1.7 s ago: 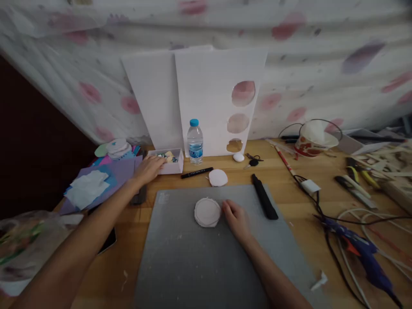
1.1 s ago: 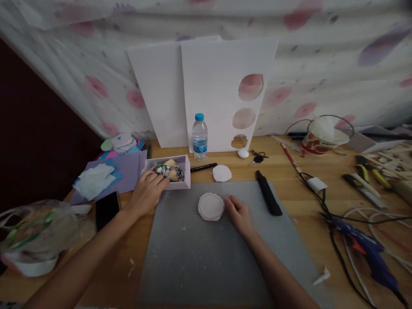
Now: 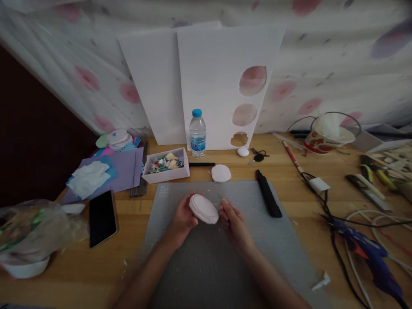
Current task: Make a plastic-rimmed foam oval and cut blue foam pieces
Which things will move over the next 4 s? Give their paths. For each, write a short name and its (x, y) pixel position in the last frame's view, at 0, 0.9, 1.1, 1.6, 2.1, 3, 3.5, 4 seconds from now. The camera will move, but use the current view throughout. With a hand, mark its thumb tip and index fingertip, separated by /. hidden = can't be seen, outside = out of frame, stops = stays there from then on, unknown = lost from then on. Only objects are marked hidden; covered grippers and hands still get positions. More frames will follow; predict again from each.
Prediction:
round white foam disc: (204, 209) (197, 212) (197, 215) (190, 226) (166, 217) (198, 190) (233, 156) (233, 162)
thin clear plastic strip: (217, 211) (209, 217) (213, 216) (221, 207) (222, 202) (245, 176) (276, 192) (247, 189)
left hand: (195, 220)/(197, 193) (192, 206)/(197, 200) (194, 210)/(197, 201) (183, 225)/(193, 207) (150, 218)/(168, 202) (203, 202)/(188, 181) (240, 165)/(227, 151) (228, 193)/(228, 169)
right hand: (222, 200)/(220, 211) (212, 217)/(208, 219) (220, 213)/(217, 215) (237, 200)/(235, 203) (238, 198)/(236, 202) (280, 189)/(272, 189) (301, 195)/(296, 194) (253, 197)/(249, 193)

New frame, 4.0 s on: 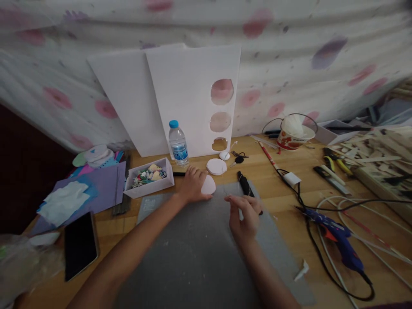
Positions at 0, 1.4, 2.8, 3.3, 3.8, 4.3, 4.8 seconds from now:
white foam oval: (207, 185) (194, 227) stops
water bottle with blue cap: (178, 145) (178, 144) (163, 304) (165, 306) (163, 297) (169, 297) (169, 296)
thin clear plastic strip: (227, 194) (217, 206) (218, 269) (224, 283) (224, 281) (214, 302) (213, 308)
left hand: (213, 199)/(211, 176) (188, 151)/(178, 146) (154, 255)/(185, 273) (156, 251)/(190, 270) (156, 248)/(189, 266) (165, 248)/(189, 256) (164, 248)/(189, 258)
right hand: (233, 201)/(227, 198) (223, 208)/(219, 206) (235, 290)/(227, 294) (245, 299)/(240, 304) (248, 300)/(238, 305) outside outside

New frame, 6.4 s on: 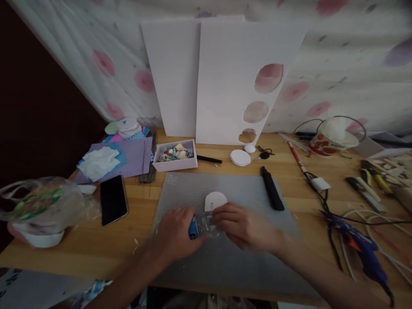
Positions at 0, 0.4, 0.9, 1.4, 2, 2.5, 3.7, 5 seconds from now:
water bottle with blue cap: (198, 227) (197, 225) (196, 220) (197, 231) (198, 232) (197, 231) (209, 253) (206, 239)
thin clear plastic strip: (211, 213) (214, 211) (231, 217) (202, 267) (229, 219) (215, 233) (219, 241) (216, 242)
left hand: (208, 233)/(196, 221) (207, 233)/(197, 215) (202, 220)/(195, 210) (197, 218)/(197, 225) (199, 226)/(194, 228) (199, 226)/(194, 227) (207, 259)/(205, 248) (211, 252)/(214, 220)
right hand: (224, 227)/(217, 233) (223, 225)/(223, 227) (244, 253)/(242, 262) (218, 255)/(219, 266) (237, 252)/(235, 261) (226, 253)/(226, 261) (232, 220)/(228, 215) (219, 219)/(215, 217)

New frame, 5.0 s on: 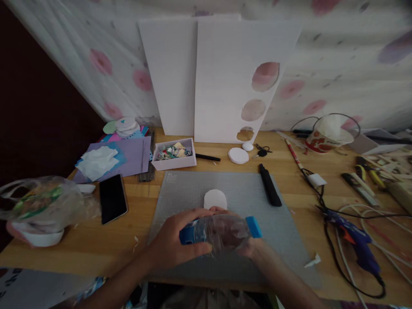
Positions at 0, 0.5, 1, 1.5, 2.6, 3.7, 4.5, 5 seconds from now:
water bottle with blue cap: (205, 234) (204, 237) (198, 235) (196, 228) stops
thin clear plastic strip: (214, 238) (214, 236) (209, 228) (206, 227) (205, 227) stops
left hand: (210, 247)/(213, 216) (209, 251)/(212, 221) (204, 248)/(206, 221) (205, 238)/(207, 215) (201, 235)/(201, 210) (200, 236)/(199, 213) (199, 238)/(199, 224) (199, 237)/(199, 224)
right hand: (217, 215)/(214, 214) (217, 212)/(216, 218) (209, 214)/(214, 223) (213, 225)/(208, 219) (217, 241)/(205, 227) (215, 237)/(211, 211) (214, 240)/(203, 220) (214, 242)/(203, 205)

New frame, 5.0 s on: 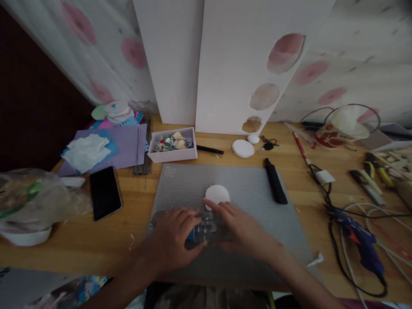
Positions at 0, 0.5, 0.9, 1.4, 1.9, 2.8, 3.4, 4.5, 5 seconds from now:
water bottle with blue cap: (198, 228) (199, 227) (199, 228) (196, 236) (194, 250) (182, 224) (194, 116) (214, 115) (214, 115)
thin clear plastic strip: (205, 230) (205, 229) (206, 229) (208, 232) (216, 241) (234, 239) (241, 221) (249, 217) (243, 206)
black marker pen: (210, 149) (210, 149) (210, 149) (210, 149) (210, 149) (210, 149) (210, 149) (219, 147) (218, 150)
left hand: (200, 238)/(201, 224) (201, 239)/(201, 223) (203, 240)/(196, 218) (209, 254)/(192, 232) (214, 269)/(197, 247) (191, 238)/(195, 210) (214, 124)/(197, 113) (212, 146)/(211, 147) (229, 184)/(230, 190)
right hand: (216, 243)/(205, 203) (217, 242)/(212, 211) (219, 241)/(211, 217) (224, 254)/(208, 218) (228, 267)/(210, 231) (244, 256)/(227, 230) (262, 227)/(244, 227) (265, 223)/(247, 222) (259, 209)/(243, 211)

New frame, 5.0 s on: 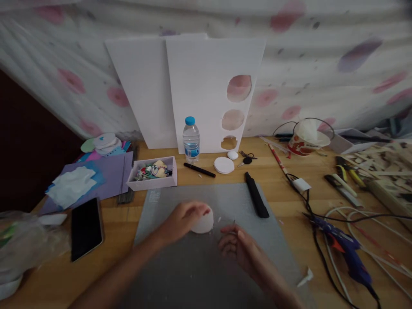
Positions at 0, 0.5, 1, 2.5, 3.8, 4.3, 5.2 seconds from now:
thin clear plastic strip: (222, 227) (187, 251) (184, 267) (190, 275) (183, 271) (187, 282) (91, 268)
left hand: (205, 206)/(209, 211) (166, 254)/(169, 270) (171, 267)/(172, 286) (174, 268)/(174, 292) (177, 257)/(170, 275) (183, 265)/(174, 281) (93, 247)/(79, 259)
right hand: (235, 229)/(223, 232) (219, 245)/(209, 230) (200, 253)/(192, 257) (202, 262)/(192, 260) (198, 266)/(194, 271) (206, 284)/(199, 293) (183, 282)/(192, 246)

